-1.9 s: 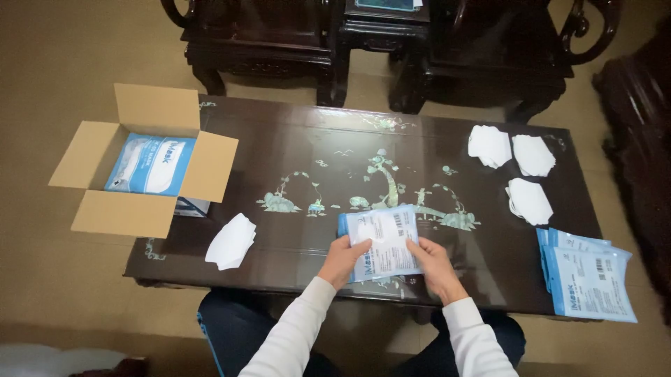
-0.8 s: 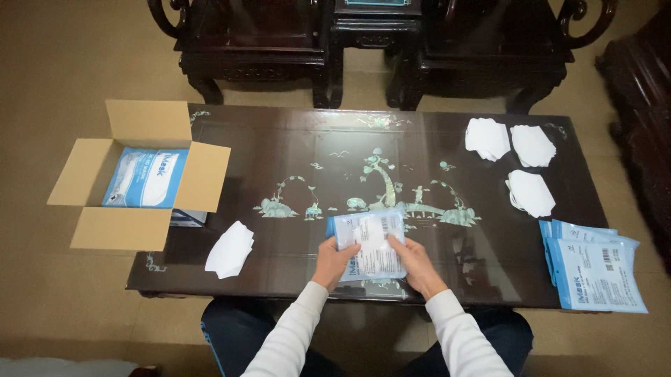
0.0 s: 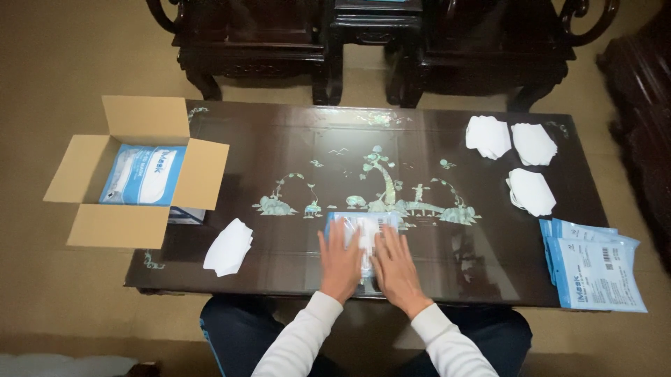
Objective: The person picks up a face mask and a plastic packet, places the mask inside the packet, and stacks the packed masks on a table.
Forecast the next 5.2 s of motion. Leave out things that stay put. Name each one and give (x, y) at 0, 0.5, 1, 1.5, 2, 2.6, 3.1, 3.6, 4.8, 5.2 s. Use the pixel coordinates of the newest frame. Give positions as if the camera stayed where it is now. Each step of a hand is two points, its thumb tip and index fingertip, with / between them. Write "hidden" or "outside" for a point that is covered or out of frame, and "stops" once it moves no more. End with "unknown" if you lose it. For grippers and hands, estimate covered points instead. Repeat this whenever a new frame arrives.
blue and white plastic mask packet: (363, 241) (364, 246) (376, 235) (377, 233) (374, 231) (412, 214) (419, 217) stops
white folded face mask: (229, 247) (229, 247) (229, 247) (229, 247) (229, 247) (229, 247) (233, 239) (239, 238) (357, 251) (347, 244)
left hand: (361, 246)/(360, 227) (353, 238)/(329, 219) (365, 245)/(354, 228) (352, 224)/(342, 222) (376, 250)/(373, 228) (361, 248)/(353, 228) (238, 243)/(218, 234) (241, 241)/(239, 239) (350, 247)/(351, 239) (339, 230)/(345, 232)
right hand: (371, 256)/(376, 234) (380, 272)/(375, 243) (382, 250)/(385, 246) (398, 245)/(387, 234) (382, 249)/(380, 232) (404, 236)/(413, 216) (410, 235)/(418, 226) (410, 235)/(425, 222) (381, 228)/(370, 230) (361, 239)/(364, 234)

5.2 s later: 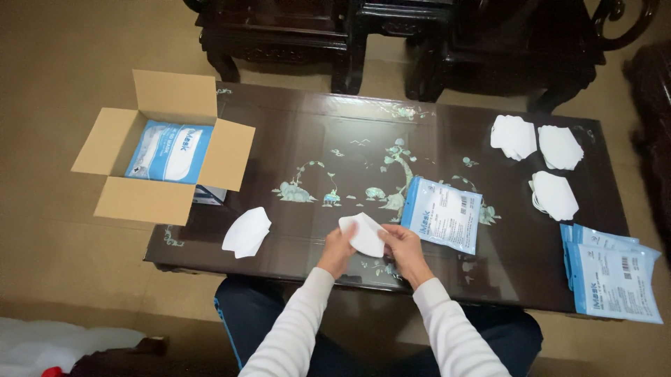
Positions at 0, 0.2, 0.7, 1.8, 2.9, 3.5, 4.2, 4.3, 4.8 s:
blue and white plastic mask packet: (441, 214) (441, 214) (442, 214) (435, 218) (408, 228) (398, 232) (397, 235) (395, 235) (384, 228)
white folded face mask: (364, 235) (361, 236) (363, 242) (395, 234) (382, 231) hidden hidden hidden hidden
left hand: (358, 220)/(362, 223) (369, 227)/(362, 224) (370, 234)/(364, 227) (398, 223)/(396, 223) (395, 226)/(391, 222) (385, 232)/(381, 232) (394, 238)/(387, 231) (390, 237)/(382, 229) (373, 239)/(351, 214)
right hand: (377, 231)/(380, 226) (371, 230)/(372, 228) (404, 215)/(426, 204) (414, 231)/(416, 230) (432, 224)/(457, 217) (416, 230)/(415, 233) (404, 243)/(411, 235) (401, 243)/(408, 235) (400, 235)/(421, 214)

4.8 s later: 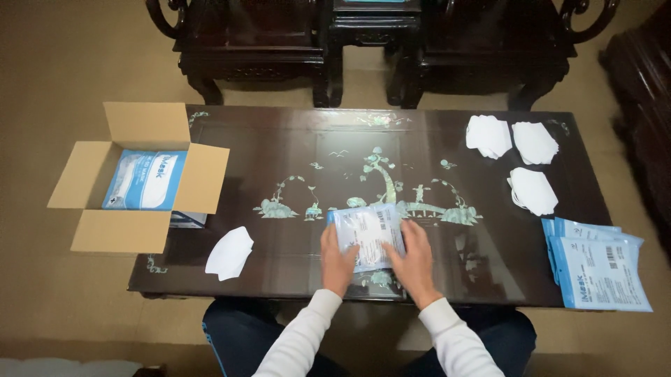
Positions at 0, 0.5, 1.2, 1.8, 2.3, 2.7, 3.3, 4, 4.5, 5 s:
blue and white plastic mask packet: (367, 238) (364, 238) (372, 237) (358, 242) (362, 241) (401, 227) (416, 221) (408, 226) (415, 224) (430, 221)
left hand: (357, 249)/(334, 227) (361, 248)/(335, 217) (370, 244)/(362, 235) (343, 239)/(331, 216) (351, 243)/(337, 222) (336, 243)/(332, 226) (340, 246)/(338, 231) (386, 224)/(385, 227) (392, 224)/(376, 212) (325, 237)/(318, 222)
right hand: (382, 244)/(402, 221) (362, 283)/(368, 236) (375, 251)/(382, 248) (361, 266)/(368, 240) (383, 240)/(402, 225) (428, 232)/(435, 222) (402, 227)/(410, 208) (420, 233)/(437, 217) (403, 238)/(409, 221) (402, 248)/(408, 228)

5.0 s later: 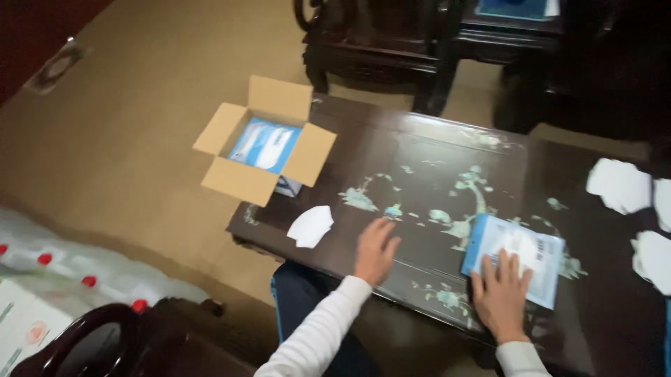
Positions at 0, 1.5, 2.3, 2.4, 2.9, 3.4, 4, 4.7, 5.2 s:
blue and white plastic mask packet: (514, 259) (510, 261) (510, 261) (510, 261) (510, 260) (511, 261) (482, 252) (464, 257) (449, 270)
white folded face mask: (310, 226) (441, 245) (425, 270) (423, 267) (408, 260) (411, 261) (434, 271) (442, 262) hidden
left hand: (397, 240)/(394, 224) (426, 256)/(422, 250) (410, 237)/(413, 238) (411, 230)/(425, 240) (420, 249)/(413, 251) (420, 250)/(416, 251) (445, 260)/(437, 261) (467, 235)/(450, 251) (449, 262)/(455, 259)
right hand: (474, 276)/(485, 258) (440, 261)/(441, 259) (437, 266)/(442, 261) (436, 265)/(439, 261) (461, 253)/(489, 243) (470, 256)/(486, 253) (466, 268)/(467, 270) (443, 275)/(445, 276) (475, 267)/(472, 265)

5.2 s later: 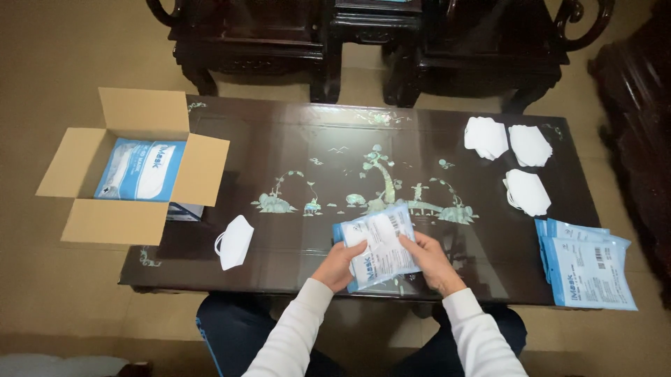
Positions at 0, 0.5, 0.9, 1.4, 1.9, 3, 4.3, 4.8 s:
blue and white plastic mask packet: (376, 246) (377, 249) (377, 248) (368, 240) (372, 235) (379, 242) (411, 222) (414, 222)
left hand: (374, 241)/(379, 236) (376, 242)/(370, 240) (375, 247)/(369, 244) (360, 244)/(351, 242) (366, 241)/(323, 224) (368, 263)/(380, 240) (343, 246)/(336, 226) (343, 246)/(337, 227)
right hand: (397, 237)/(394, 235) (391, 249)/(389, 244) (386, 254)/(389, 245) (376, 242)/(380, 239) (380, 240)/(384, 235) (386, 246)/(393, 223) (429, 242)/(411, 218) (382, 253)/(389, 228)

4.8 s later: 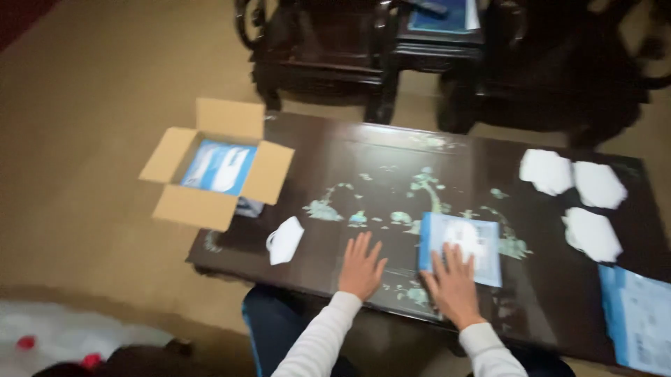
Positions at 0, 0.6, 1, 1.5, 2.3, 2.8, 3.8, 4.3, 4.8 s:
blue and white plastic mask packet: (460, 248) (471, 246) (471, 246) (471, 246) (471, 246) (471, 246) (471, 246) (473, 246) (444, 248)
white folded face mask: (285, 240) (287, 236) (288, 239) (307, 245) (399, 240) (395, 236) (382, 260) (387, 265) (401, 260)
left hand: (385, 260)/(380, 242) (300, 244)/(283, 239) (297, 254)/(265, 242) (293, 258)/(293, 254) (390, 252)/(385, 249) (387, 249)/(385, 250) (389, 251)/(386, 254) (393, 256)/(390, 259) (409, 254)/(405, 254)
right hand: (422, 274)/(433, 250) (419, 281)/(425, 263) (417, 281)/(425, 263) (417, 281)/(426, 262) (402, 252)/(403, 256) (397, 259)/(397, 255) (398, 256)/(402, 257) (446, 250)/(453, 249) (428, 262)/(431, 263)

